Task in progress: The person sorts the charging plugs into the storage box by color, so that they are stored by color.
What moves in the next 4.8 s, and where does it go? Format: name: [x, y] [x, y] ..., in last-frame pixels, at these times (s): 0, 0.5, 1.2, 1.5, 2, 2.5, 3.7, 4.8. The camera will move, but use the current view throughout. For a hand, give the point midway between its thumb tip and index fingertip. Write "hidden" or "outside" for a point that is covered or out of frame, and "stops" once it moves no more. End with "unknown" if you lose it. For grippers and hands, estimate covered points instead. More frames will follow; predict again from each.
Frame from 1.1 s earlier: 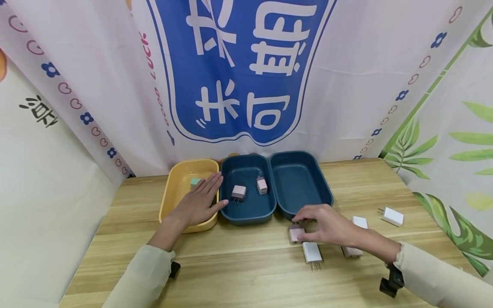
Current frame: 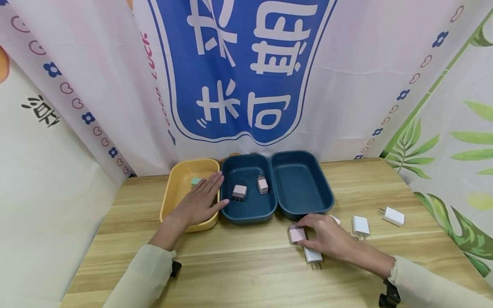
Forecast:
pink charging plug: [297, 234] [294, 237] [287, 238] [283, 232] [277, 220] [267, 207] [246, 202] [249, 207]
right hand: [290, 233] [286, 236] [279, 238] [275, 232] [269, 220] [260, 207] [237, 200] [241, 198]

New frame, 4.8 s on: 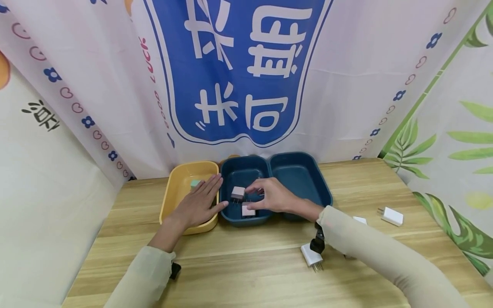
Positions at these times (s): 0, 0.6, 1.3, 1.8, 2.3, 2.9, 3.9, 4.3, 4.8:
right hand: [240, 200] [257, 203] [281, 212] [301, 220] [320, 233] [335, 241] [340, 248] [338, 247] [332, 243]

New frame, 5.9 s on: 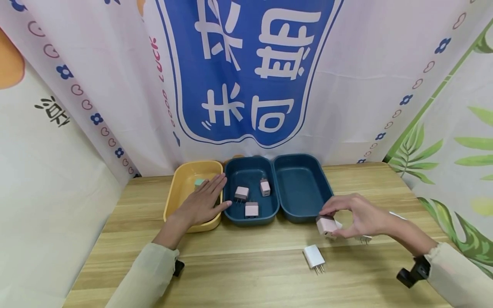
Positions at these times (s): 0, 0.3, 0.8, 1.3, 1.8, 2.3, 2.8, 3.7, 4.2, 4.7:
pink charging plug: [327, 225] [317, 217] [303, 208] [287, 201] [275, 198] [268, 198] [267, 202] stops
right hand: [318, 225] [309, 217] [295, 207] [279, 200] [267, 197] [260, 198] [258, 201] [262, 200] [274, 201] [288, 208]

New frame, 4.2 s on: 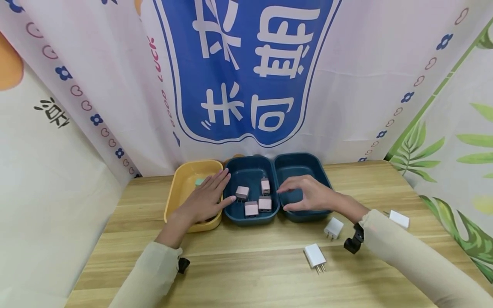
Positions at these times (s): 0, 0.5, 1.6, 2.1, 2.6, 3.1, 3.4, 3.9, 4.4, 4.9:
white charging plug: [314, 255] [314, 255] [314, 255] [313, 255] [313, 255] [310, 250] [310, 244] [312, 228] [316, 211] [313, 193]
left hand: [226, 185] [241, 181] [273, 185] unknown
right hand: [274, 201] [288, 208] [304, 249] [305, 256] [304, 255] [302, 251] [301, 244] [304, 229] [308, 212] [306, 194]

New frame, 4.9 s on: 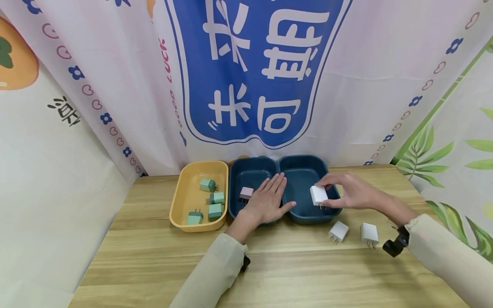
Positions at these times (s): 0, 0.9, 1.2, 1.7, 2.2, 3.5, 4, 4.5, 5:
white charging plug: [319, 195] [310, 179] [307, 179] [303, 180] [300, 183] stops
right hand: [311, 196] [303, 181] [300, 180] [295, 180] [293, 183] [302, 184] [312, 191] [321, 202] [326, 216]

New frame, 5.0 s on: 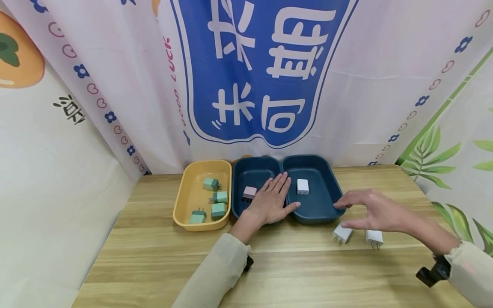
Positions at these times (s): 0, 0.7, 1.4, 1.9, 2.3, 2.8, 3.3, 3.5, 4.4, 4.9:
white charging plug: [343, 232] [343, 232] [343, 232] [343, 231] [343, 231] [343, 231] [344, 235] [344, 239] [340, 229] [337, 216]
right hand: [331, 216] [337, 228] [338, 231] [337, 233] [336, 234] [335, 233] [336, 235] [337, 238] [333, 231] [331, 217]

